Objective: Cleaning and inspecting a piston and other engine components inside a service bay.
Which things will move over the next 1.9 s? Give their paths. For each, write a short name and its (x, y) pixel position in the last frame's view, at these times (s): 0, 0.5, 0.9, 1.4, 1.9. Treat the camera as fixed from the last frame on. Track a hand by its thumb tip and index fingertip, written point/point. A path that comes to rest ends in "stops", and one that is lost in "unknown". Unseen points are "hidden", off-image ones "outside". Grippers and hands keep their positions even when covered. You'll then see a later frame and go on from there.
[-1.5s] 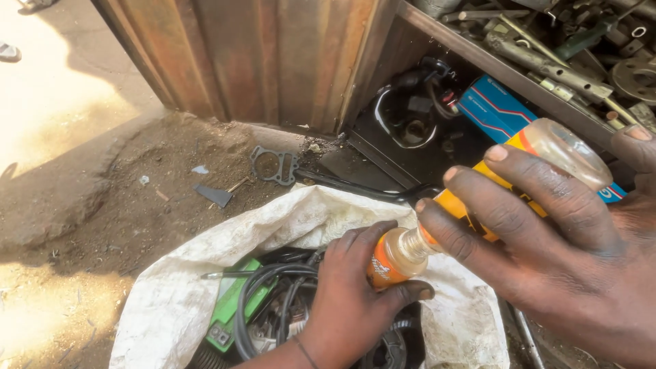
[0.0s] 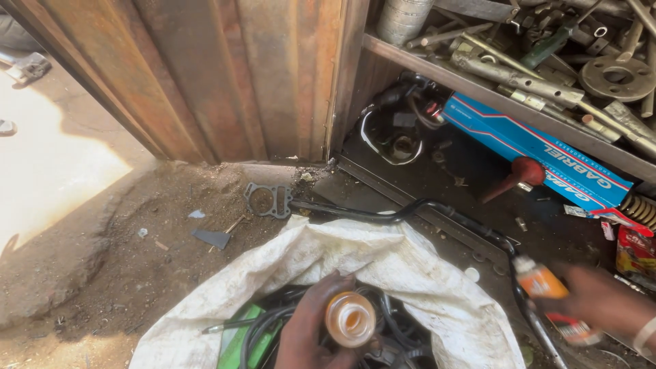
small bottle with yellow-orange label: (554, 300) (265, 176) (240, 244) stops
small clear bottle with orange label: (350, 319) (364, 321) (375, 322) (389, 324) (388, 330)
white bottle cap: (472, 275) (472, 275) (474, 277) (475, 286) (412, 323)
right hand: (529, 304)/(543, 278) (494, 269)/(494, 247) (480, 294)/(463, 272) (480, 300)/(470, 270) (424, 345)/(414, 325)

